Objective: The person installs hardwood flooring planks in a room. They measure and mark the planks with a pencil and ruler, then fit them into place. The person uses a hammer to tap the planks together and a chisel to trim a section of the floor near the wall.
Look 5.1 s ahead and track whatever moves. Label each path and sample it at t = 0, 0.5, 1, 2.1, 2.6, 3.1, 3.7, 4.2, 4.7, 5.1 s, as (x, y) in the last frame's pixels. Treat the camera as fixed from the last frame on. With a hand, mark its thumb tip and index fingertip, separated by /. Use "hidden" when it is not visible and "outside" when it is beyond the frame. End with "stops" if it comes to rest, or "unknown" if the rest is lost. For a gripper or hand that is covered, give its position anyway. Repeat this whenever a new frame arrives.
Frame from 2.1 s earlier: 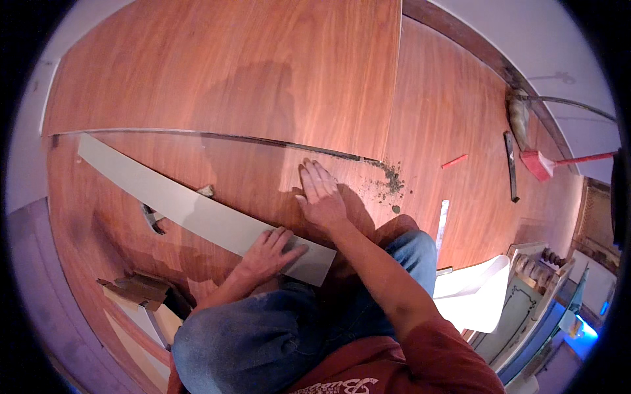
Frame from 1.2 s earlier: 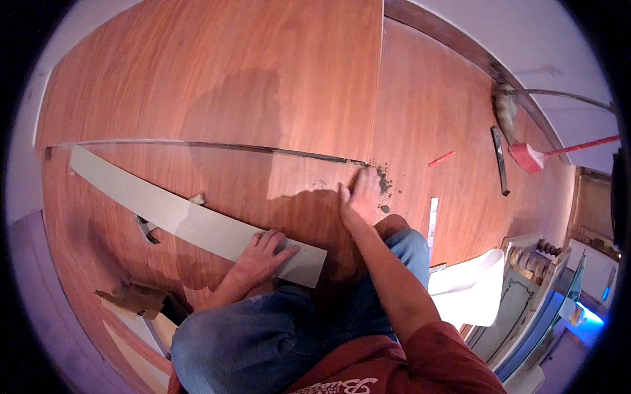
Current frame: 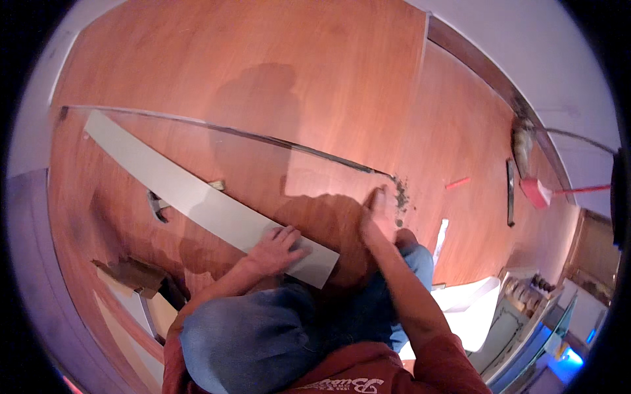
long wood-look flooring plank with pale underside: (200, 201) (208, 155) (241, 142) (262, 146) (261, 144) (266, 144) (271, 145) (277, 146) (281, 147) (271, 143)
left hand: (290, 260)/(308, 247) (319, 207)/(330, 185) (228, 150)/(230, 138) (180, 129)/(171, 128) (185, 120)/(189, 120) (185, 120)/(185, 120) (209, 121)/(203, 120) (228, 127)/(217, 123) (236, 129)/(226, 124) (242, 130)/(231, 126)
right hand: (362, 210)/(369, 191) (360, 214)/(365, 192) (380, 191)/(385, 185) (372, 184)/(385, 184) (375, 183)/(387, 185) (378, 182)/(390, 182) (380, 178)/(389, 175) stops

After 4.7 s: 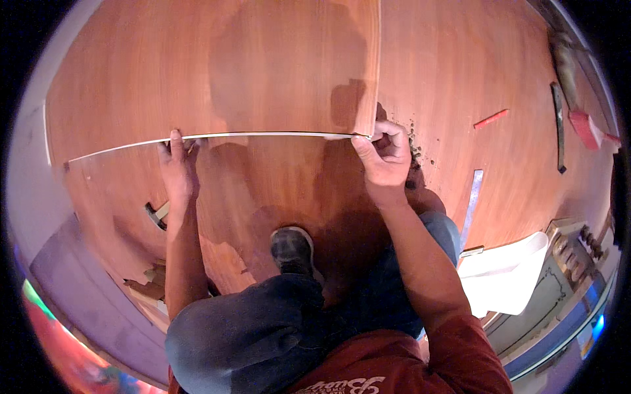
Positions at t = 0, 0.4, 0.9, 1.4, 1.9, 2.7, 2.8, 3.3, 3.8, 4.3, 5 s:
long wood-look flooring plank with pale underside: (217, 136) (204, 137) (203, 138) (216, 136) (220, 138) (224, 138) (224, 139) (214, 139) (208, 141) (215, 138) (220, 137)
left hand: (173, 133)/(171, 126) (178, 132)/(175, 127) (182, 133)/(181, 126) (188, 140)/(176, 134) (270, 128)/(265, 84) (274, 127)/(272, 86) (273, 128)/(272, 86) (263, 134)/(270, 94) (262, 135)/(277, 96) (267, 128)/(279, 95) (268, 127)/(282, 95)
right hand: (353, 139)/(371, 127) (360, 137)/(373, 127) (361, 137)/(373, 126) (350, 145)/(367, 133) (359, 138)/(367, 127) (364, 138)/(367, 133) (362, 137)/(364, 132) (362, 139)/(365, 132) (364, 139)/(364, 134) (368, 139)/(366, 134) (368, 136)/(368, 132)

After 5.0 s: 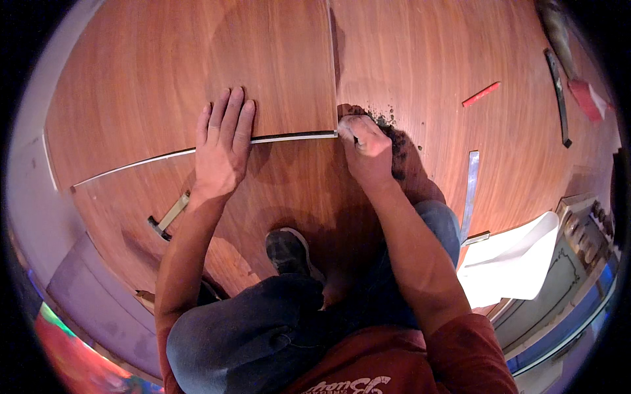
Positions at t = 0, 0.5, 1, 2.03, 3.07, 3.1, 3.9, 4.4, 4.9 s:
long wood-look flooring plank with pale underside: (195, 151) (199, 150) (198, 148) (193, 149) (151, 151) (150, 152) (131, 156) (133, 147) (146, 143)
left hand: (241, 133)/(248, 100) (246, 135)/(252, 98) (250, 134)/(252, 95) (252, 134)/(249, 96) (276, 116)/(270, 82) (277, 115)/(269, 81) (136, 139)/(133, 144) (145, 127)/(151, 134) (185, 128)/(193, 127)
right hand: (345, 128)/(344, 125) (343, 127)/(344, 117) (361, 121)/(362, 103) (339, 129)/(338, 113) (289, 116)/(285, 73) (286, 117)/(281, 72) (297, 107)/(278, 63) (299, 106)/(281, 61) (304, 112)/(282, 62)

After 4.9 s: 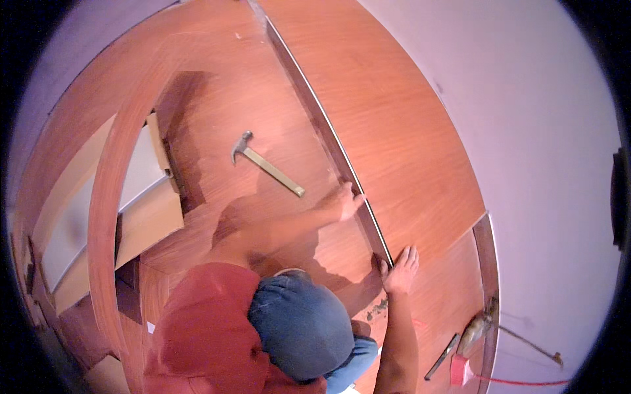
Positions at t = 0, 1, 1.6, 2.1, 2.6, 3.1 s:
long wood-look flooring plank with pale underside: (335, 148) (335, 147) (334, 146) (334, 157) (347, 169) (351, 173)
left hand: (363, 195)/(348, 189) (358, 205)/(363, 200) (354, 196)/(356, 195) (353, 196)/(356, 194) (351, 186)/(353, 184) (356, 198)/(357, 192)
right hand: (387, 263)/(411, 247) (386, 261)/(410, 247) (386, 263)/(391, 261) (389, 276)/(399, 270) (384, 336)/(397, 335) (377, 336)/(380, 335)

